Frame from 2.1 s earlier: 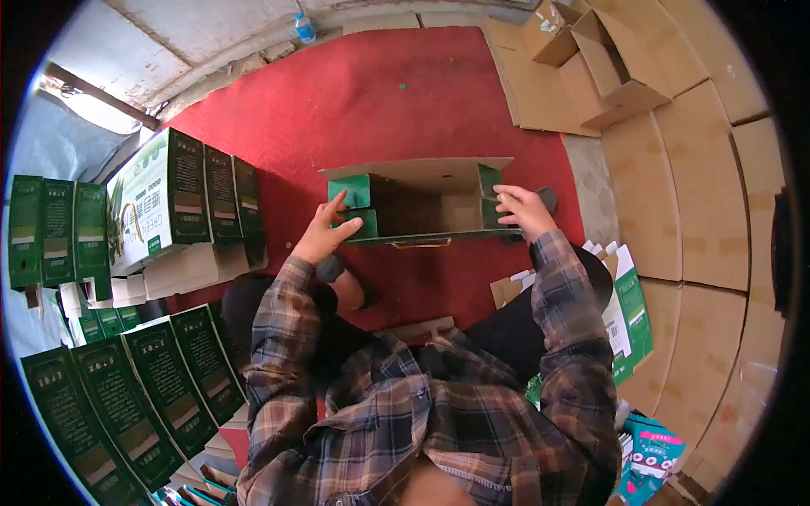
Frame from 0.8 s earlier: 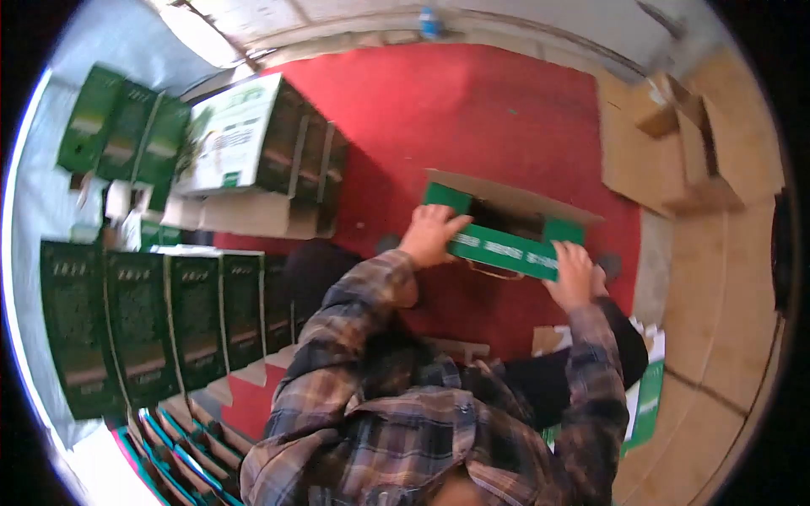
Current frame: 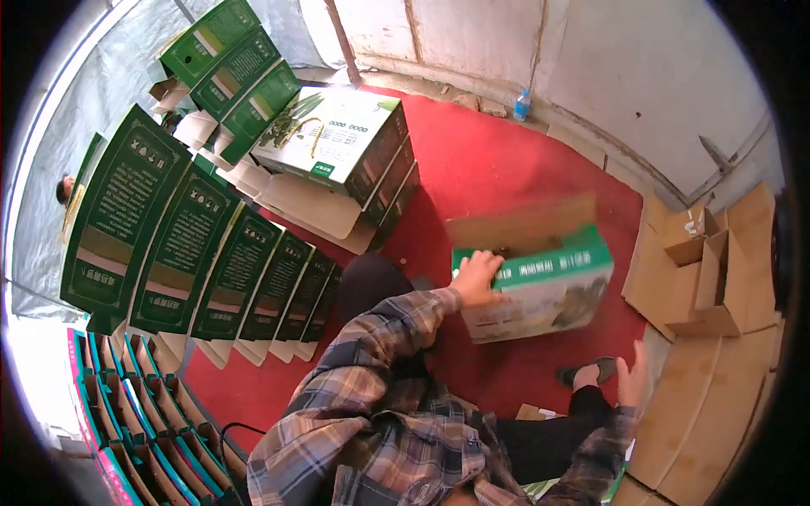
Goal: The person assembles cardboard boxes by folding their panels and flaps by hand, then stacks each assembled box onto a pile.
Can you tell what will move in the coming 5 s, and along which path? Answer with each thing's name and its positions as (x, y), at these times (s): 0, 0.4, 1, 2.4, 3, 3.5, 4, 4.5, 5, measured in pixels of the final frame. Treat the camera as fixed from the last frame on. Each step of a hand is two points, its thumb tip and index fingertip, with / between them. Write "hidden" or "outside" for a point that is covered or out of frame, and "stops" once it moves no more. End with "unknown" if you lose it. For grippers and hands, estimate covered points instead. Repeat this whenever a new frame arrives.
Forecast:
green and white cardboard gift box: (532, 278) (432, 101) (325, 106) (334, 105) stops
green and white cardboard gift box: (544, 491) (544, 491) (544, 491) outside outside outside hidden (712, 392) (600, 308)
left hand: (502, 303)/(504, 264) (392, 141)/(406, 141) (289, 124)/(306, 118) (492, 322)/(506, 314) (493, 323)/(507, 317) (489, 319)/(502, 310) (498, 320)/(512, 310) (495, 290)/(504, 274) (465, 212)/(467, 197)
right hand: (622, 362)/(636, 341) (647, 392)/(658, 377) (635, 419)/(641, 412) (526, 484)/(543, 478) (532, 482)/(546, 474) (537, 495)/(564, 480) outside/(629, 505) (697, 440)/(706, 435) (661, 352)/(674, 335)

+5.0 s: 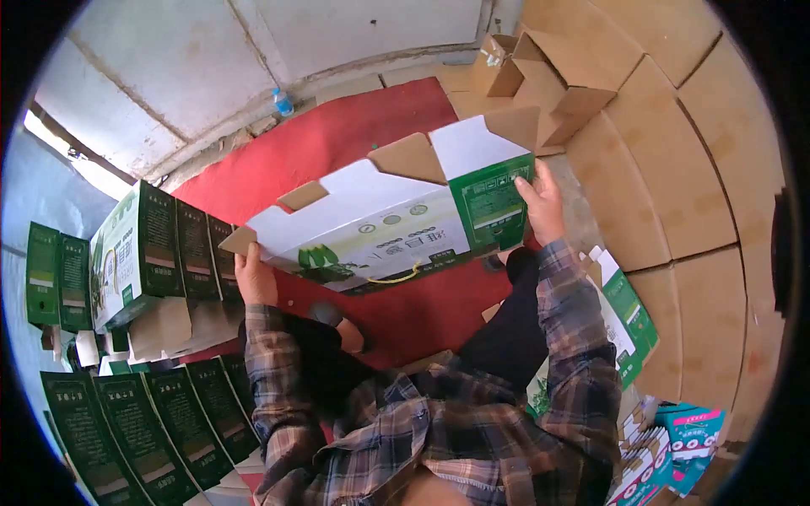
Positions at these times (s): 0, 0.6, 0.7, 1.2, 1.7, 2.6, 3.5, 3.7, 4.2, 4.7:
green and white cardboard gift box: (386, 215) (378, 223) (381, 222) (389, 225) (383, 230) (393, 236) (375, 229) (375, 239) (380, 231) (380, 230)
left hand: (250, 244)/(247, 231) (286, 248)/(286, 237) (290, 256)/(287, 244) (302, 266)/(297, 250) (271, 260)/(249, 244) (331, 243)/(325, 227) (329, 262)/(319, 235) (287, 285)/(263, 260) (343, 262)/(329, 237) (362, 275)/(355, 247)
right hand: (515, 180)/(515, 156) (480, 178)/(471, 175) (478, 176)/(469, 174) (496, 172)/(496, 162) (487, 218)/(490, 203) (497, 232)/(494, 220) (460, 226)/(457, 213) (458, 234)/(456, 219) (462, 232)/(461, 221) (443, 258)/(433, 227)

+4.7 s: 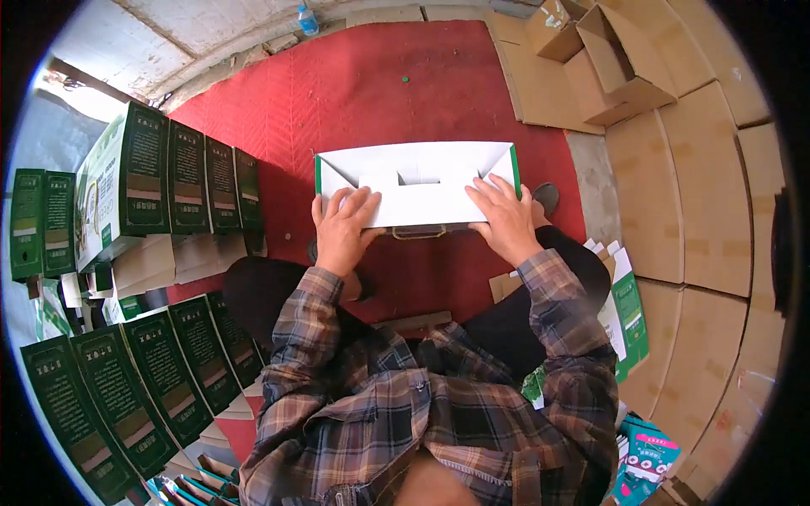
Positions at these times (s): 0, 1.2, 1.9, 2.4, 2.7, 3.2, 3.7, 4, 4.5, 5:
left hand: (379, 229)/(376, 196) (302, 178)/(326, 181) (320, 204)/(330, 204) (329, 194)/(326, 176) (344, 212)/(341, 186) (347, 194)/(344, 184) (372, 232)/(372, 190) (371, 229)/(370, 192) (375, 230)/(373, 188) (366, 223)/(369, 188)
right hand: (474, 225)/(471, 188) (518, 178)/(505, 182) (509, 206)/(505, 197) (511, 188)/(506, 179) (504, 179)/(497, 177) (485, 214)/(491, 182) (478, 226)/(472, 187) (479, 222)/(474, 188) (476, 225)/(472, 187) (472, 230)/(469, 180)

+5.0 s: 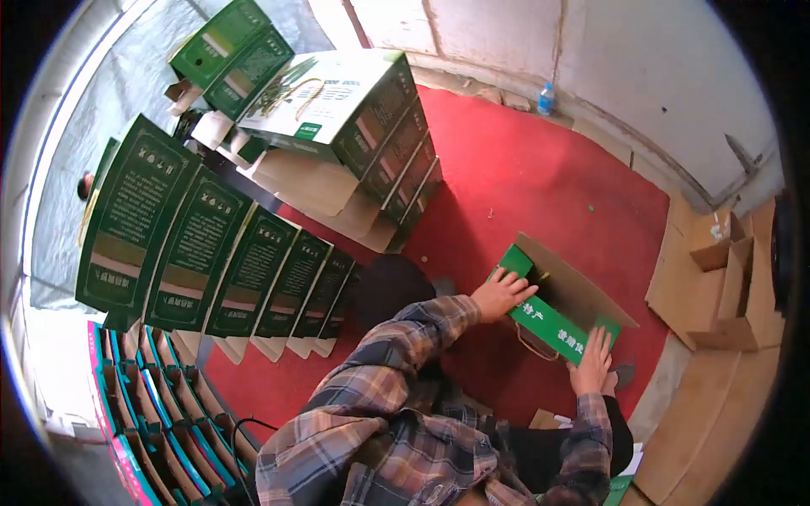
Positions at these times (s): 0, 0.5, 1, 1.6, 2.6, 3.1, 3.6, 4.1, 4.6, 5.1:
green and white cardboard gift box: (557, 306) (558, 302) (571, 147) (301, 56) (347, 70) (350, 62) stops
green and white cardboard gift box: (620, 481) (620, 481) (620, 481) (620, 481) (620, 481) (570, 505) (569, 505) (571, 505) outside (717, 407)
left hand: (511, 305)/(536, 284) (514, 327)/(535, 291) (518, 193)/(510, 180) (263, 64)/(280, 59) (317, 76)/(271, 66) (491, 297)/(510, 281) (483, 298)/(496, 280) (477, 295)/(492, 278) (488, 298)/(505, 280) (508, 283)/(520, 262)
right hand: (573, 365)/(598, 329) (594, 363)/(622, 326) (629, 367)/(640, 348) (619, 369)/(629, 350) (670, 396)/(680, 386) (526, 493)/(546, 492) (519, 488)/(550, 477) (530, 488)/(552, 474) outside unknown

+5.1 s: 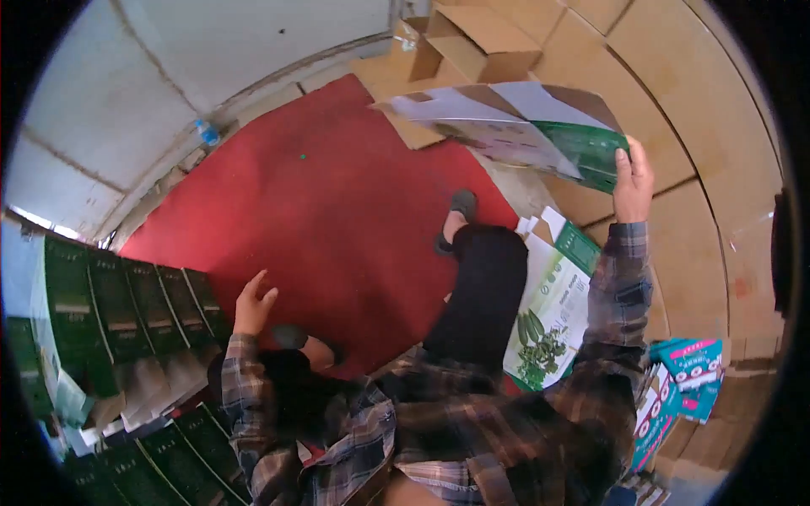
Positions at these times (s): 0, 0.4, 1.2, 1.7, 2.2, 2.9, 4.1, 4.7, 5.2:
green and white cardboard gift box: (513, 130) (296, 225) (300, 227) (304, 235) (294, 233) (299, 231) (287, 246) (294, 241) (299, 246)
left hand: (274, 292)/(265, 270) (207, 284)/(205, 266) (227, 279)/(225, 269) (237, 283)/(240, 275) (213, 290)/(217, 278) (239, 253)/(230, 221) (210, 302)/(194, 284) (274, 280)/(258, 257) (300, 294)/(286, 268)
right hand: (620, 150)/(619, 132) (465, 142)/(465, 123) (409, 160)/(406, 146) (400, 200)/(407, 166) (431, 185)/(410, 158) (428, 192)/(408, 169) (379, 220)/(369, 205) (378, 217)/(369, 204) (372, 256)/(352, 227)

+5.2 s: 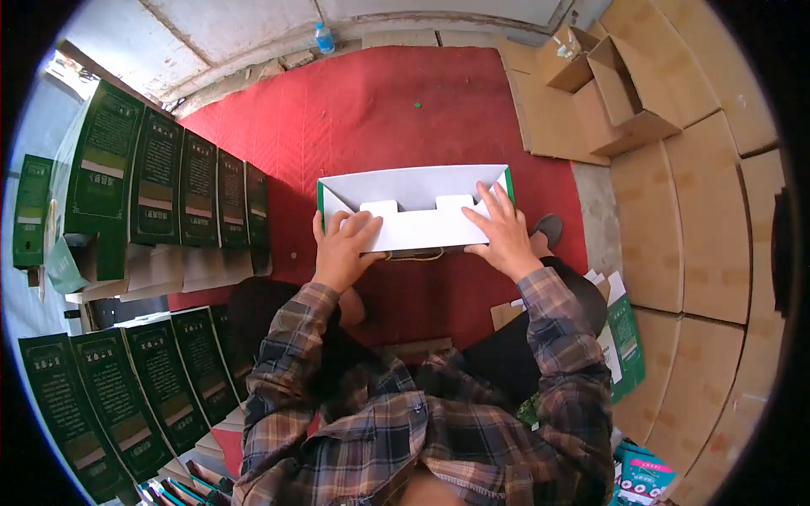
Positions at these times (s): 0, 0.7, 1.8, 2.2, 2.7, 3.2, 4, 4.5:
green and white cardboard gift box: (415, 210) (415, 235) (423, 205) (423, 212) stops
left hand: (379, 254)/(378, 220) (306, 207)/(305, 196) (323, 229)/(332, 225) (337, 220)/(333, 202) (348, 231)/(350, 207) (356, 215)/(346, 193) (370, 237)/(358, 206) (374, 249)/(372, 212)
right hand: (471, 250)/(467, 211) (525, 202)/(524, 194) (517, 229)/(512, 227) (509, 229)/(507, 220) (508, 210)/(499, 207) (497, 226)/(507, 201) (475, 252)/(486, 209) (475, 253)/(479, 215)

